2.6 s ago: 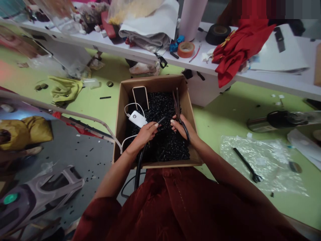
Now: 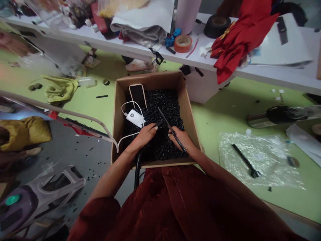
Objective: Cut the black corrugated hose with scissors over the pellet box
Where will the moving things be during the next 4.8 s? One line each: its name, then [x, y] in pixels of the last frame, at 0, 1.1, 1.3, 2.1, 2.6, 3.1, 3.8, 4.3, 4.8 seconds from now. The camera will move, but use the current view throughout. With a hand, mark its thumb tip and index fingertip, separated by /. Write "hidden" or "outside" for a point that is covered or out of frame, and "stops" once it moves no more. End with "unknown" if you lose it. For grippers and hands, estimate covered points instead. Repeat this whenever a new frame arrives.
large black-handled scissors: [171, 129] [175, 124] [176, 122] [176, 110] [176, 110] [171, 114] stops
black corrugated hose: [140, 155] [147, 154] [147, 156] [148, 147] [124, 143] [113, 148] [129, 140] [135, 143] [147, 146]
left hand: [158, 127]/[159, 129] [167, 135]/[169, 128] [169, 138]/[170, 129] [152, 148]/[161, 140] [99, 168]/[102, 164] unknown
right hand: [170, 135]/[169, 133] [170, 129]/[169, 128] [169, 129]/[171, 125] [167, 116]/[169, 111] [166, 114]/[170, 109] [165, 120]/[166, 114] [166, 118]/[169, 113] [163, 119]/[166, 113] [166, 115]/[167, 112]

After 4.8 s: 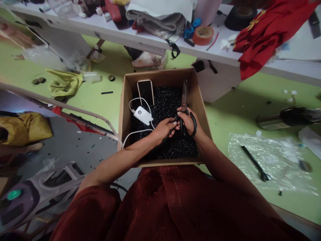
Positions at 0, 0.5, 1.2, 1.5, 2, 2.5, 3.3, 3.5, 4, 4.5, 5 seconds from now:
large black-handled scissors: [185, 109] [182, 111] [175, 119] [176, 119] [177, 120] [175, 122] [179, 118] [180, 118] [180, 117] [181, 118] [177, 116]
black corrugated hose: [156, 145] [143, 134] [144, 134] [145, 135] [145, 135] [144, 136] [142, 131] [144, 133] [154, 139] [165, 145] [147, 142]
left hand: [178, 123]/[180, 124] [166, 107]/[167, 105] [164, 108]/[167, 106] [167, 110]/[169, 110] [166, 111]/[170, 111] [166, 113]/[164, 117] [162, 113]/[165, 112] [164, 113]/[168, 111] [169, 109]/[168, 110] [174, 111]/[176, 109] [164, 108]/[167, 107]
right hand: [178, 112]/[178, 110] [173, 115]/[176, 112] [169, 127]/[171, 119] [169, 127]/[171, 118] [174, 125]/[173, 121] [176, 127]/[173, 125] [176, 122]/[175, 120] [175, 122]/[176, 119] [175, 121]/[175, 118] [175, 119]/[175, 118] [172, 123]/[172, 118]

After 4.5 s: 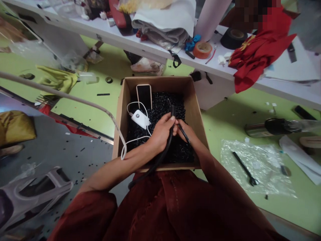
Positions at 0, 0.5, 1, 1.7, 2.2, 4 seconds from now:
black corrugated hose: [165, 151] [145, 147] [144, 148] [144, 148] [144, 148] [147, 146]
left hand: [174, 118]/[176, 116] [164, 114]/[167, 113] [163, 114]/[166, 116] [164, 115]/[166, 119] [165, 115]/[166, 120] [167, 122]/[169, 121]
right hand: [173, 125]/[173, 124] [171, 129]/[170, 124] [170, 130]/[170, 124] [170, 131]/[168, 125] [171, 130]/[171, 129] [174, 126]/[173, 124]

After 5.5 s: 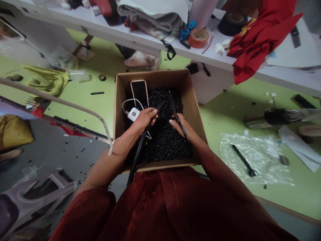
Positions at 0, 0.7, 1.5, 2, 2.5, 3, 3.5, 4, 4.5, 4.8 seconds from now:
left hand: [158, 111]/[158, 113] [159, 110]/[159, 114] [161, 113]/[161, 116] [160, 114]/[161, 117] [160, 114]/[158, 115] [157, 114]/[159, 111] [161, 113]/[163, 110] [159, 112]/[162, 108] [160, 115]/[163, 108] [162, 116]/[166, 111]
right hand: [170, 122]/[172, 117] [167, 125]/[168, 120] [171, 125]/[170, 123] [172, 126]/[170, 126] [170, 125]/[169, 126] [171, 123]/[171, 123] [171, 121]/[172, 125] [168, 123]/[171, 117] [167, 125]/[169, 119] [167, 125]/[168, 119]

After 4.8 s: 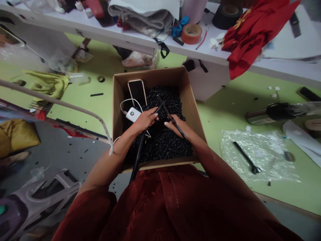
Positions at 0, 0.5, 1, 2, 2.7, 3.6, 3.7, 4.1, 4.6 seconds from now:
large black-handled scissors: [171, 118] [171, 118] [171, 119] hidden [178, 112] [173, 116] stops
left hand: [159, 115]/[163, 109] [159, 117]/[164, 112] [160, 114]/[163, 113] [158, 116]/[160, 115] [169, 125]/[169, 123] [155, 108]/[156, 110] [155, 107]/[156, 110] [159, 110]/[159, 112] [161, 113]/[161, 115]
right hand: [164, 124]/[166, 118] [166, 123]/[167, 119] [171, 125]/[167, 121] unknown

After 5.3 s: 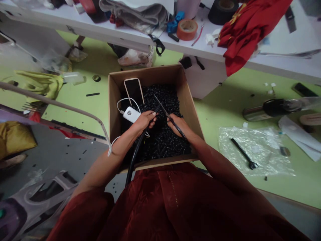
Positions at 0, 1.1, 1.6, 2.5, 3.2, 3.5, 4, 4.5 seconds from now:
large black-handled scissors: [169, 118] [167, 119] [170, 116] [168, 119] [168, 119] [168, 119] [171, 114] [172, 112]
black corrugated hose: [138, 144] [139, 144] [139, 140] [140, 141] [139, 141] [140, 141] [140, 140] [147, 152]
left hand: [158, 113]/[158, 115] [157, 114]/[154, 116] [153, 109]/[152, 110] [155, 108]/[152, 110] [155, 108]/[153, 110] [155, 108]/[153, 111] [155, 112]/[156, 107] [166, 120]/[166, 117]
right hand: [169, 123]/[166, 121] [166, 123]/[165, 120] [166, 121]/[170, 116] [164, 122]/[167, 117] [164, 123]/[167, 117] [164, 123]/[167, 117] [166, 118]/[169, 114] [167, 116]/[167, 113]

